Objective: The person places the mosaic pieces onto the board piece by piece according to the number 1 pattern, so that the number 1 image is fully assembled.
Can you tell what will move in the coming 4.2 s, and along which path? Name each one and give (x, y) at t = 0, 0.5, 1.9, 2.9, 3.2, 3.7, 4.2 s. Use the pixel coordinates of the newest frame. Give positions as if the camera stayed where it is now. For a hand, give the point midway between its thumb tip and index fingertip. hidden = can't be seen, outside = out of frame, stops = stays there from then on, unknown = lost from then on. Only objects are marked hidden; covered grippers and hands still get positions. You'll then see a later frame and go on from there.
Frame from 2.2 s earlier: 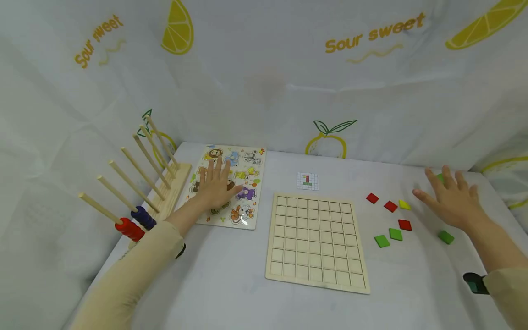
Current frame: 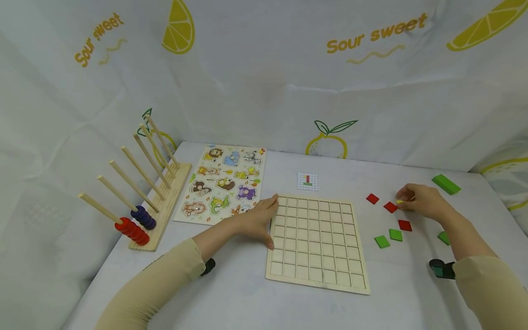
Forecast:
yellow triangle tile: (400, 202) (401, 197) (328, 193) (302, 210) (302, 211) stops
right hand: (406, 204) (407, 197) (336, 194) (309, 207) (309, 209) stops

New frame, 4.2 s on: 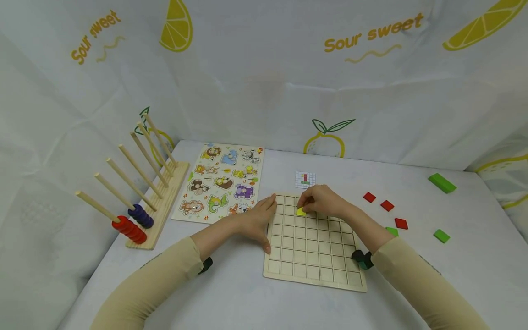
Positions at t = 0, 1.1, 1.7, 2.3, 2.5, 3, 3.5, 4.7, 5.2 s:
red square tile: (370, 197) (370, 197) (370, 197) (370, 197) (370, 197) (370, 197) (369, 197) (357, 193) (334, 196)
right hand: (307, 210) (316, 202) (353, 186) (373, 188) (376, 190) (374, 196) (375, 198) (364, 191) (343, 195)

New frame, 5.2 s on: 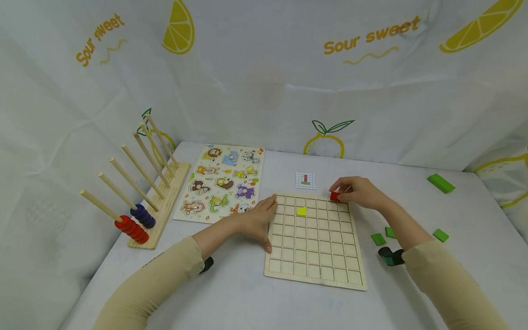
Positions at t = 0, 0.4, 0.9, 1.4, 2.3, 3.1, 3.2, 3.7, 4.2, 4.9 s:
red square tile: (334, 196) (324, 199) (313, 206) (311, 211) stops
right hand: (343, 195) (330, 196) (320, 203) (319, 210) (319, 212) (338, 200) (345, 199) (377, 196) (396, 201) (393, 204)

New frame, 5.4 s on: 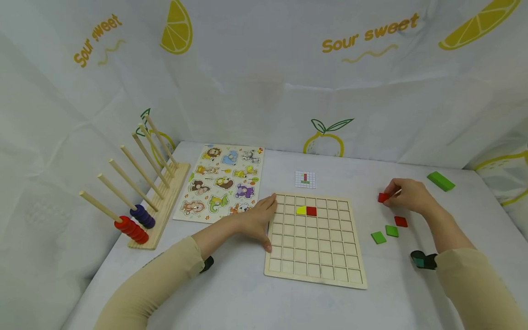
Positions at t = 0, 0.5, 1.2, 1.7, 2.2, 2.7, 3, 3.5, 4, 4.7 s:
red square tile: (383, 197) (368, 191) (327, 203) (311, 215) (311, 220) stops
right hand: (393, 201) (376, 192) (333, 203) (318, 212) (320, 218) (319, 220) (319, 220) (319, 220) (318, 220) (333, 211)

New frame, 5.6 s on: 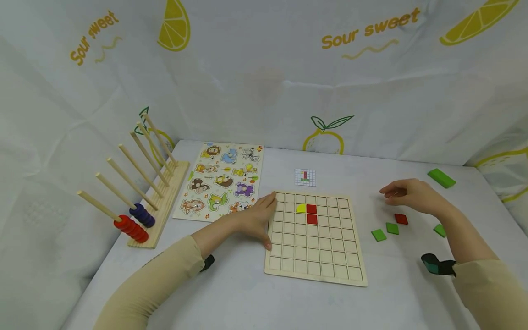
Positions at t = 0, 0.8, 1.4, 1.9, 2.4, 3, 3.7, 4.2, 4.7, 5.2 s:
red square tile: (401, 219) (401, 219) (401, 219) (400, 218) (400, 218) (397, 210) (377, 204) (356, 207) (336, 212) (322, 219)
right hand: (390, 198) (405, 210) (406, 215) (406, 218) (406, 219) (404, 211) (385, 204) (365, 207) (344, 212) (330, 219)

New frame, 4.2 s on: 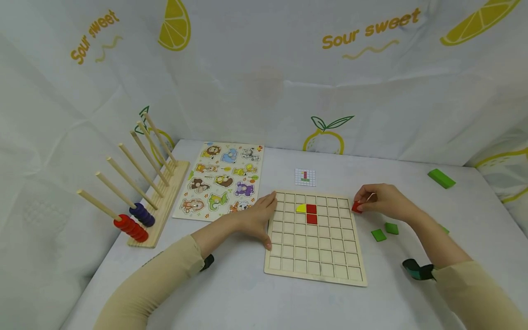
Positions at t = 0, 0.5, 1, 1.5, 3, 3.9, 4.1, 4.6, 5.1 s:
red square tile: (356, 207) (336, 212) (322, 219) (312, 227) stops
right hand: (365, 207) (344, 212) (330, 219) (321, 226) (319, 230) (344, 213) (355, 212) (379, 218) (385, 229)

